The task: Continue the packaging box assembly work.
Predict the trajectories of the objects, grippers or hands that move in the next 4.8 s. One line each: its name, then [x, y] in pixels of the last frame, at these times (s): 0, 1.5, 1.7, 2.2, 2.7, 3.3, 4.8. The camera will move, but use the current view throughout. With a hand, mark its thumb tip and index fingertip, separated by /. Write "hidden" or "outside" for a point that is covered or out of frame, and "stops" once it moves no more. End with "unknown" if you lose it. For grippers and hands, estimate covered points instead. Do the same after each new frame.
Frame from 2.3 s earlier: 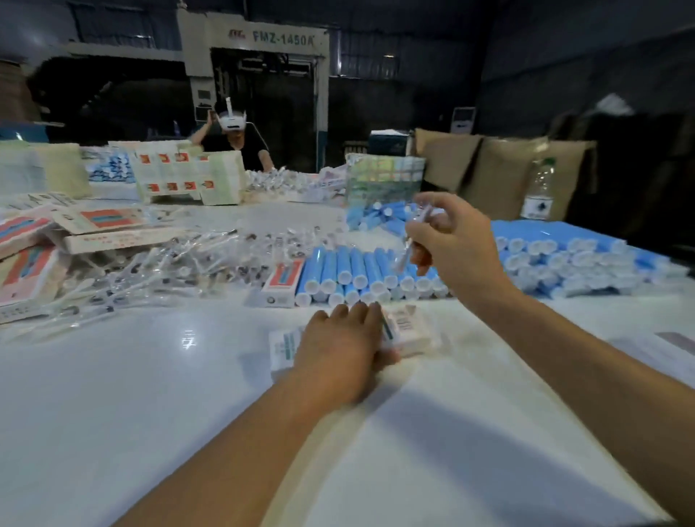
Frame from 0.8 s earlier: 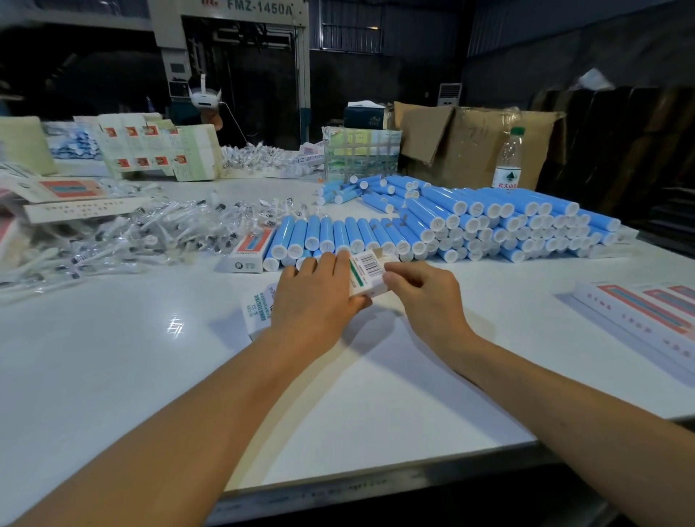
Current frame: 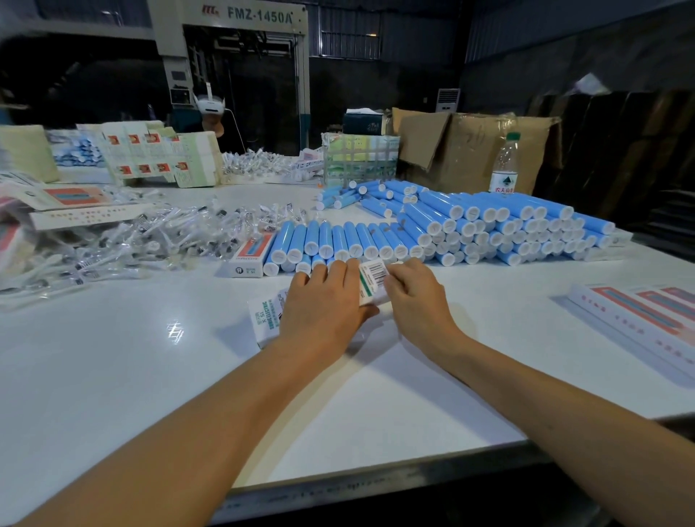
white printed packaging box: [324, 300] [327, 296] [328, 297] [324, 297] [320, 299] [320, 301] [384, 258]
left hand: [378, 297]/[349, 248] [379, 296]/[348, 249] [376, 303]/[347, 257] [376, 304]/[344, 256] [373, 295]/[345, 245] [377, 294]/[349, 244] [294, 256]/[305, 258]
right hand: [388, 271]/[381, 290] [397, 267]/[376, 267] [399, 267]/[385, 245] [386, 265]/[368, 255] [384, 273]/[388, 281] [385, 268]/[384, 271] [396, 280]/[387, 246]

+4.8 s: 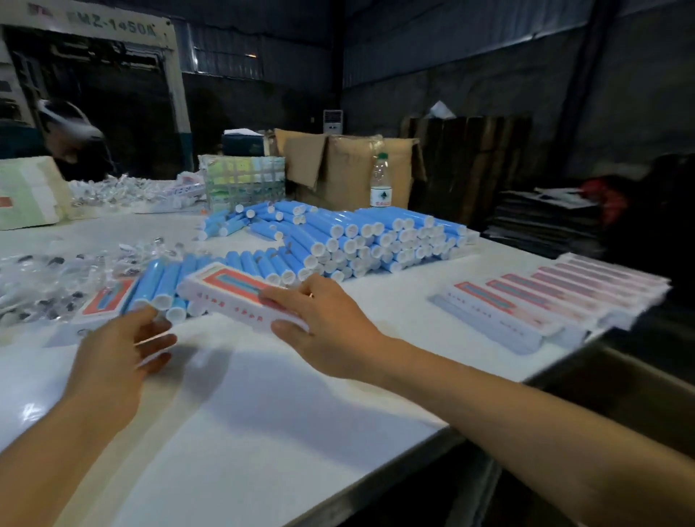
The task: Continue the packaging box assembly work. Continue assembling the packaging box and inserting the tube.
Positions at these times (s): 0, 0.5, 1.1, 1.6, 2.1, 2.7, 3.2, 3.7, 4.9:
white printed packaging box: [248, 298] [503, 308] [452, 306] stops
white printed packaging box: hidden hidden hidden hidden hidden hidden hidden [188, 312] [173, 370]
right hand: [273, 314]/[260, 279] [492, 312]/[486, 293] [282, 312]/[293, 330] [266, 329]/[265, 345] unknown

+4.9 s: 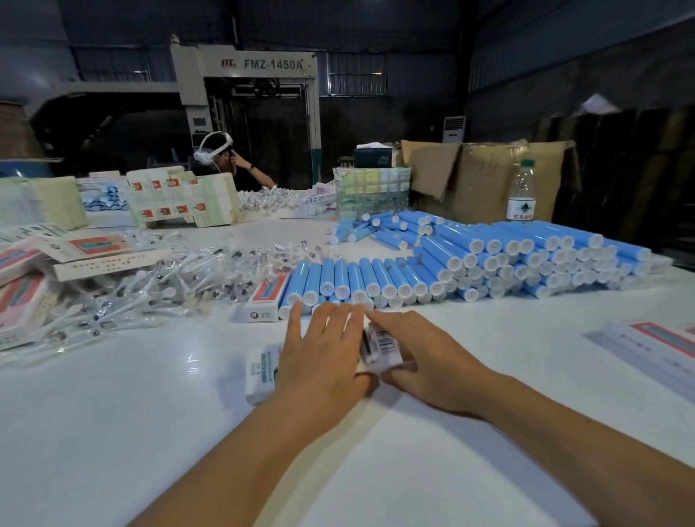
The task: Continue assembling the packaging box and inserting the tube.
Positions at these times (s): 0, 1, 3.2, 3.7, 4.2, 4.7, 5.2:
white printed packaging box: [324, 362] [330, 358] hidden hidden hidden [321, 346] [330, 349]
blue tube with white cap: [456, 237] [430, 237] hidden hidden hidden hidden hidden
wrapped clear syringe: hidden hidden hidden hidden hidden [417, 303] [405, 317]
left hand: [380, 365]/[362, 295] [379, 354]/[357, 313] unknown
right hand: [376, 371]/[365, 304] [420, 255]/[426, 252] unknown

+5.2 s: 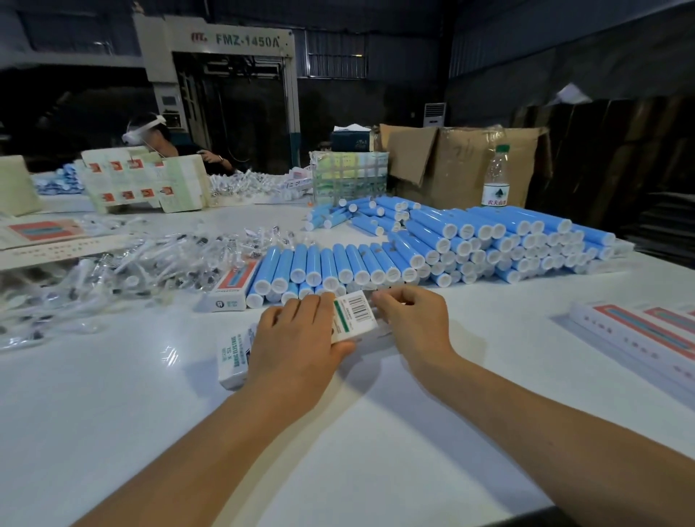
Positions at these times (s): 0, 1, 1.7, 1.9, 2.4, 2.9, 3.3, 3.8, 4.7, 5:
white printed packaging box: [298, 338] [279, 337] [289, 344] [286, 342] [295, 340] [296, 340] [301, 334] [294, 336] [282, 338] [291, 344]
left hand: [355, 328]/[331, 279] [338, 319]/[309, 278] [354, 331]/[325, 280] [351, 325]/[321, 278] [361, 324]/[330, 273] [360, 330]/[332, 282] [357, 330]/[325, 282] [357, 322]/[327, 269] [345, 318]/[315, 273] [358, 326]/[327, 276]
right hand: [375, 291]/[370, 302] [359, 314]/[356, 289] [361, 308]/[353, 327] [354, 310]/[352, 330] [351, 307]/[348, 298] [364, 290]/[341, 306] [376, 293]/[355, 281] [358, 304]/[363, 272] [360, 311]/[360, 318] [360, 305]/[355, 303]

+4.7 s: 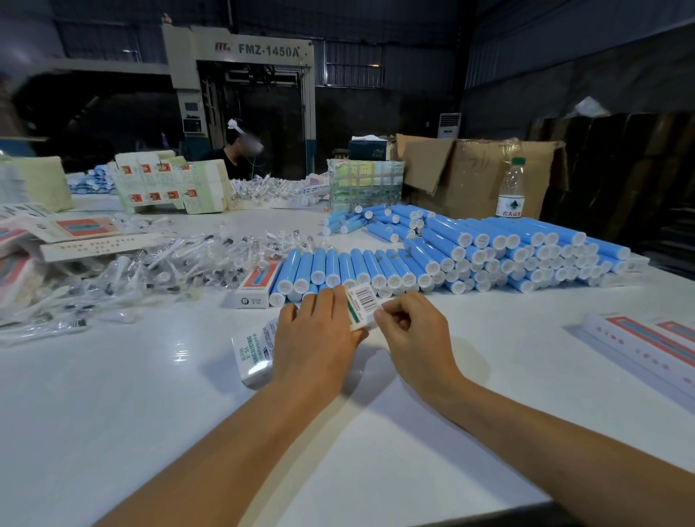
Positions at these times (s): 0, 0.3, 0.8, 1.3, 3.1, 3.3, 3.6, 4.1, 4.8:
white printed packaging box: [308, 332] [315, 338] [314, 344] [312, 331] [652, 356] stops
left hand: [365, 318]/[337, 275] [377, 326]/[349, 278] [366, 335]/[360, 299] [353, 356]/[342, 323] [330, 348]/[340, 329] [350, 348]/[363, 343] [351, 346]/[360, 345] unknown
right hand: [379, 311]/[379, 318] [379, 306]/[374, 303] [366, 353]/[345, 284] [362, 349]/[344, 281] [603, 321]/[597, 301] [445, 298]/[438, 290] [359, 326]/[354, 334] unknown

